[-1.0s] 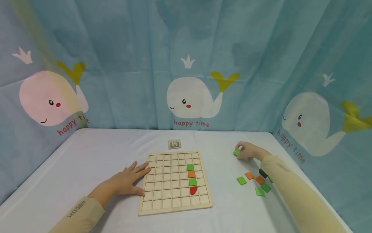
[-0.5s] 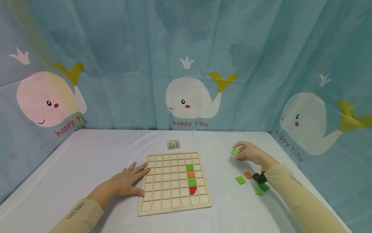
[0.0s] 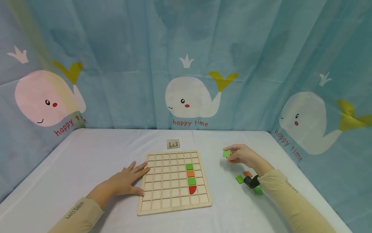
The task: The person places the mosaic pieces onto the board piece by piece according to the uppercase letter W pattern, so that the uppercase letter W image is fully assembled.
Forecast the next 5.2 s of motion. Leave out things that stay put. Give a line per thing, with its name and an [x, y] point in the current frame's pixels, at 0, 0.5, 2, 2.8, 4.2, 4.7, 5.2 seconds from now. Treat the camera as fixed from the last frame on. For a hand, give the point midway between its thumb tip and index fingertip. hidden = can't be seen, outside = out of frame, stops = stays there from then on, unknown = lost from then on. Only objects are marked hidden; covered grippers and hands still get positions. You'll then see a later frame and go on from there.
green square tile: [227, 154] [217, 155] [193, 178] [184, 191] stops
right hand: [223, 154] [213, 155] [189, 178] [180, 192] [213, 166] [232, 157] [241, 167]

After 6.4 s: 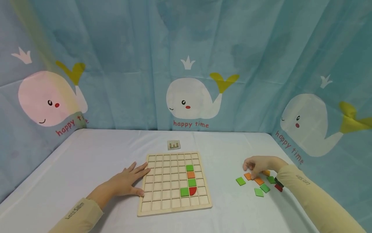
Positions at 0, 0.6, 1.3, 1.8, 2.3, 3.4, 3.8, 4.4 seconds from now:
orange square tile: [248, 176] [248, 174] [248, 172] [241, 164] [230, 166] [214, 161] [204, 165] [191, 167]
right hand: [246, 177] [246, 177] [246, 174] [236, 163] [226, 164] [210, 160] [200, 164] [188, 165]

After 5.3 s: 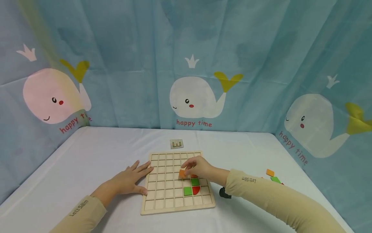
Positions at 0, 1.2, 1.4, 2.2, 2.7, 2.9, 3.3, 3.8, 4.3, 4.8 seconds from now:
orange square tile: [183, 174] [179, 193] stops
right hand: [178, 173] [175, 193] [176, 190] [210, 166] [229, 167] [235, 171] [241, 178] [242, 183] [242, 183] [244, 182]

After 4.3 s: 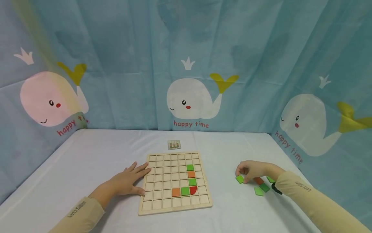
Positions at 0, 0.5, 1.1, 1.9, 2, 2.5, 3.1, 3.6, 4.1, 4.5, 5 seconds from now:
green square tile: [240, 179] [242, 178] [235, 173] [217, 166] [214, 166] [203, 166] [191, 172] [182, 177] [177, 181] stops
right hand: [238, 182] [241, 181] [234, 173] [214, 165] [211, 165] [200, 165] [188, 170] [179, 176] [173, 180] [172, 184] [178, 177]

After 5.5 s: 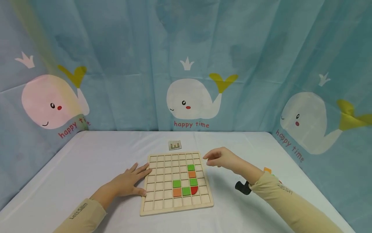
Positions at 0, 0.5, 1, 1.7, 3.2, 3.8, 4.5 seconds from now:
bright orange square tile: [267, 170] [267, 170] [267, 170] [267, 170] [268, 170] [264, 167] [252, 155]
right hand: [201, 162] [223, 155] [243, 155] [257, 162] [268, 172] [264, 168] [250, 158]

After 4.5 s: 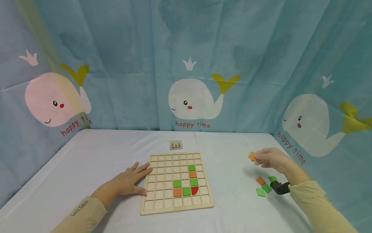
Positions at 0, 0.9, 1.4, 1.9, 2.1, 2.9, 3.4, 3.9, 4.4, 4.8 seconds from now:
bright orange square tile: [253, 157] [230, 153] [221, 155] [214, 155] [210, 156] [195, 168] [185, 171] [178, 174] stops
right hand: [251, 159] [228, 155] [219, 155] [212, 155] [208, 157] [193, 168] [182, 171] [174, 173] [174, 175] [182, 169]

